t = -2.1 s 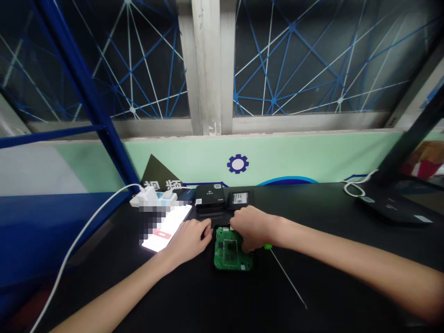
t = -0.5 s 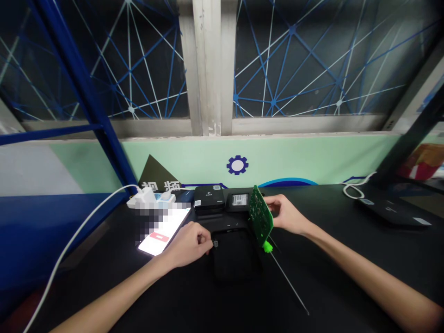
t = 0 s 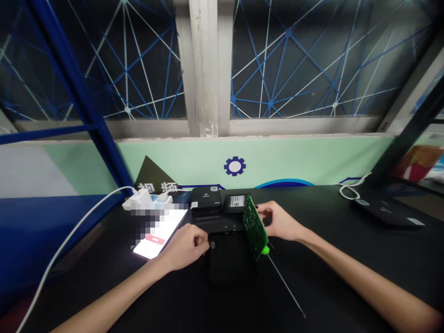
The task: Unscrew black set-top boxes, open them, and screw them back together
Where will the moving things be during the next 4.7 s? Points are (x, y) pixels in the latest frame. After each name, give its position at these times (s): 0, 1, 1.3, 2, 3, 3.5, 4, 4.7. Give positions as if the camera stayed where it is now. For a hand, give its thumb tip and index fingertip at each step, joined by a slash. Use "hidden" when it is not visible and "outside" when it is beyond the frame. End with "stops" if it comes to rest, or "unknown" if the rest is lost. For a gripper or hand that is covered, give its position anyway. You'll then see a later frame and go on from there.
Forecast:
green circuit board: (255, 228) (230, 256) (231, 256) (231, 256) (232, 256) (232, 256) (232, 256) hidden
black set-top box cover with white label: (237, 202) (237, 202) (237, 202) (237, 202) (237, 202) (237, 202) (240, 206) (233, 253)
right hand: (255, 232)/(254, 229) (247, 249)/(245, 246) (248, 248)/(245, 245) (249, 248)/(247, 246) (247, 217)/(243, 206) (234, 218)/(230, 195) (241, 223)/(235, 194) (241, 286)/(228, 237)

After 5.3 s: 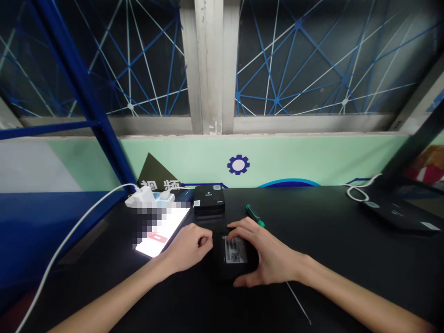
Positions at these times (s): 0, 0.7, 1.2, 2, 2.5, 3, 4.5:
left hand: (209, 241)/(200, 250) (208, 240)/(200, 250) (207, 240)/(200, 250) (212, 238)/(200, 249) (220, 246)/(220, 230) (230, 268)/(224, 219) (222, 267)/(212, 229)
right hand: (240, 291)/(228, 242) (240, 291)/(228, 244) (241, 285)/(227, 232) (238, 280)/(235, 252) (242, 278)/(236, 238) (243, 280)/(232, 226) (258, 214)/(261, 216)

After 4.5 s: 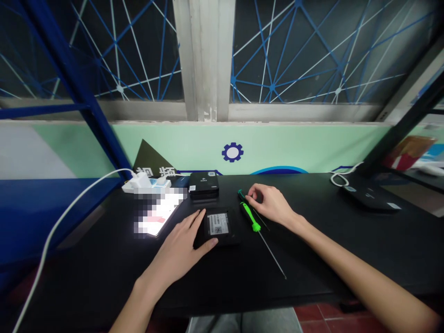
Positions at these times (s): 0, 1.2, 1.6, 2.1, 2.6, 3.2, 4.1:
long lime-green and black screwdriver: (259, 232) (266, 189) (283, 189) (241, 204) (244, 203) (243, 214) (271, 186)
small dark-green and black screwdriver: (251, 207) (251, 207) (251, 207) (251, 207) (243, 209) (246, 215) (246, 215)
left hand: (214, 240)/(206, 210) (210, 236)/(208, 213) (210, 236)/(208, 212) (211, 235)/(209, 212) (211, 236)/(209, 212) (216, 246)/(209, 210) (212, 249)/(208, 212)
right hand: (248, 197)/(251, 199) (270, 179)/(266, 180) (278, 178)/(279, 181) (241, 210)/(255, 213) (247, 217)/(255, 216) (253, 222)/(262, 222) (281, 175)/(275, 172)

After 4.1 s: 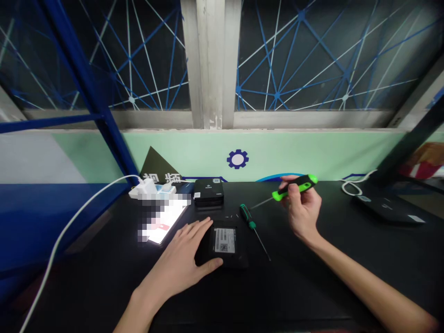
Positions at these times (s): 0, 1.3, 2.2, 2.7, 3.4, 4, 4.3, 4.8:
long lime-green and black screwdriver: (280, 195) (253, 209) (256, 204) (257, 202) (253, 206) (252, 205) stops
left hand: (217, 260)/(213, 220) (221, 259)/(215, 220) (221, 258)/(215, 220) (220, 258)/(215, 219) (221, 254)/(213, 219) (219, 252)/(220, 227) (219, 251)/(219, 228) (219, 251)/(218, 224)
right hand: (290, 183)/(283, 181) (257, 206)/(256, 199) (263, 196)/(261, 193) (264, 194)/(263, 191) (262, 191)/(260, 192) (260, 191)/(259, 192) (259, 192)/(258, 193) (257, 193)/(256, 194)

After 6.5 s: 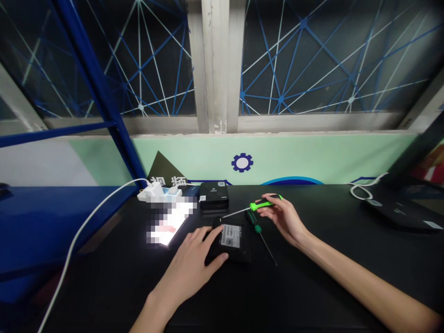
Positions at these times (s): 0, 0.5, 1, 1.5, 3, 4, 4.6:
long lime-green and black screwdriver: (254, 207) (254, 209) (257, 207) (257, 211) (275, 203) (257, 211) (266, 213)
right hand: (266, 197)/(265, 196) (268, 202)/(265, 198) (271, 202)/(268, 198) (270, 202)/(267, 199) (284, 182)/(284, 190) (268, 192)/(266, 199) (274, 191)/(273, 198)

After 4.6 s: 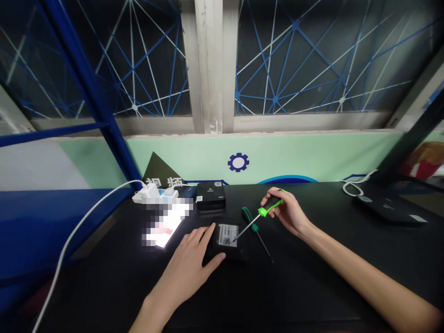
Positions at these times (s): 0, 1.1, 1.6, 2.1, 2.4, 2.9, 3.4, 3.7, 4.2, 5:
long lime-green and black screwdriver: (262, 212) (261, 216) (261, 215) (253, 208) (258, 207) (258, 206) (239, 200) (240, 200) (239, 203) (242, 205)
left hand: (222, 254)/(217, 223) (222, 253)/(220, 226) (229, 270)/(236, 250) (229, 262)/(236, 257) (226, 254)/(218, 272) (211, 242)/(210, 246) (214, 244)/(216, 224) (217, 247)/(215, 224) (219, 250)/(216, 224) (226, 259)/(218, 224)
right hand: (269, 190)/(269, 197) (267, 193)/(268, 200) (266, 193)/(268, 201) (267, 191)/(266, 197) (270, 189)/(269, 196) (265, 186)/(267, 192) (231, 182)/(236, 185) (236, 197)/(239, 190) (238, 212)/(231, 208) (238, 212)/(237, 214)

